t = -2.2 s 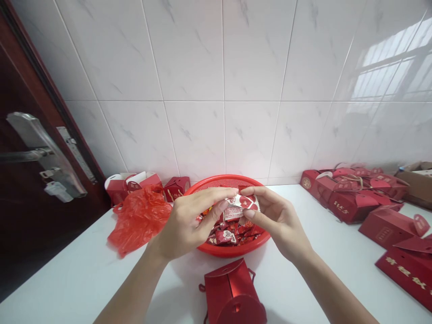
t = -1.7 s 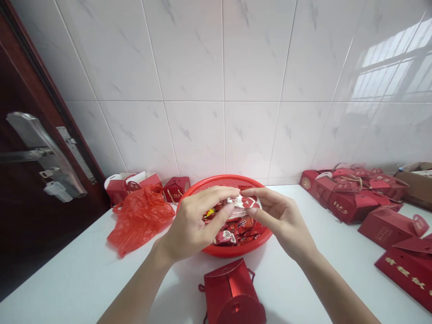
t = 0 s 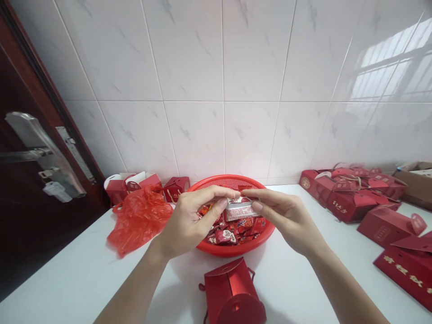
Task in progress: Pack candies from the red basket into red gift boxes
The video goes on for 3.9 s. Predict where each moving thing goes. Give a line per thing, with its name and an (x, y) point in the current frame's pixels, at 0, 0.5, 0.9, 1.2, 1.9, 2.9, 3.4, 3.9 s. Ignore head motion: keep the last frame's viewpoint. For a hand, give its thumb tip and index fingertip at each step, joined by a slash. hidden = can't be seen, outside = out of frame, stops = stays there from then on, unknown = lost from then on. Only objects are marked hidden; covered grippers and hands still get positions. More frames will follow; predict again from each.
white and red candy packet with heart pattern: (242, 209) (243, 203) (241, 203) (238, 200) (240, 199) (239, 204) (246, 193) (252, 196)
left hand: (228, 200)/(239, 197) (228, 206)/(241, 198) (231, 207)/(237, 200) (226, 204)/(231, 207) (228, 203)/(229, 183) (222, 189)/(230, 190) (219, 218)/(220, 210) (217, 234)/(220, 227)
right hand: (252, 202)/(241, 194) (256, 199)/(246, 190) (254, 202)/(245, 191) (253, 207)/(244, 201) (251, 203)/(254, 189) (245, 206)/(244, 192) (245, 189)/(250, 191) (247, 192)/(249, 192)

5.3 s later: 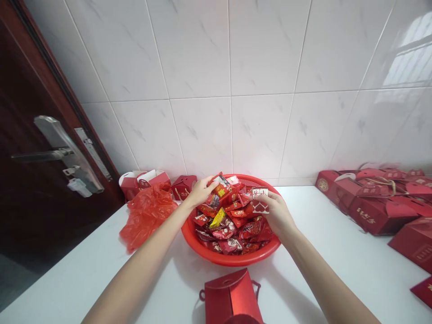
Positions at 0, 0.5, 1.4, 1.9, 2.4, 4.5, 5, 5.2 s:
left hand: (220, 181)/(221, 182) (220, 181)/(222, 182) (237, 204)/(229, 211) (222, 197)/(223, 202) (212, 218)/(213, 213) unknown

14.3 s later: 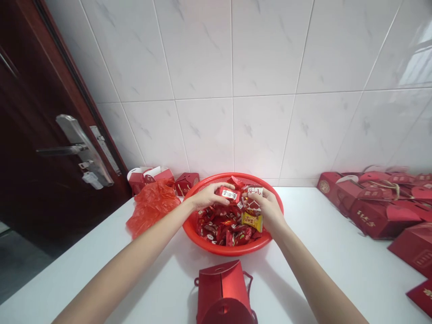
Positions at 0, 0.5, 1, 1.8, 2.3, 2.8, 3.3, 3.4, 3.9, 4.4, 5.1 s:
white and red candy packet with heart pattern: (254, 198) (256, 198) (256, 198) (253, 197) (250, 197) (252, 193) (258, 191) (259, 192) (259, 191) (255, 194) (264, 191)
small dark red and white candy: hidden hidden (217, 184) (223, 188) (234, 194) (240, 196) (246, 191) (247, 190) (246, 191) (243, 195) hidden
red candy with white label: (229, 194) (232, 204) (232, 204) (232, 204) hidden hidden hidden hidden hidden hidden hidden
left hand: (229, 205)/(234, 189) (229, 194)/(232, 184) (228, 190)/(226, 178) (228, 191)/(230, 175) (247, 200)/(239, 196) (244, 203)/(244, 186) (243, 200)/(242, 187) (243, 201)/(242, 187) (246, 201)/(246, 198) (242, 197)/(239, 192) (229, 246)/(218, 239)
right hand: (247, 193)/(247, 193) (249, 193)/(248, 192) (250, 194)/(251, 190) (245, 195)/(249, 192) (243, 198)/(245, 191) (246, 196)/(246, 187) (246, 190)/(248, 186) (246, 191)/(249, 186) (245, 193)/(248, 188) (243, 190)/(243, 190) (254, 186)/(259, 187)

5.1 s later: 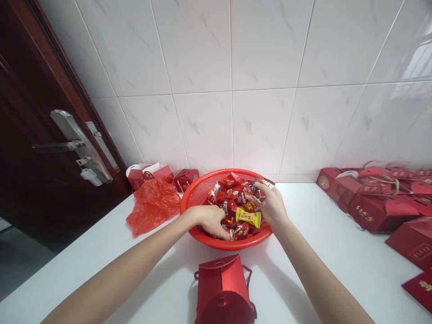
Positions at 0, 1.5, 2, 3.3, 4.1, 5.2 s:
left hand: (229, 241)/(218, 234) (216, 243)/(216, 235) (216, 242)/(216, 231) (213, 229)/(220, 217) (214, 193)/(217, 194) (205, 227)/(210, 227)
right hand: (254, 182)/(259, 183) (253, 184)/(256, 183) (252, 184)/(256, 183) (252, 184)/(256, 184) (252, 184)/(256, 183) (245, 186)/(246, 187)

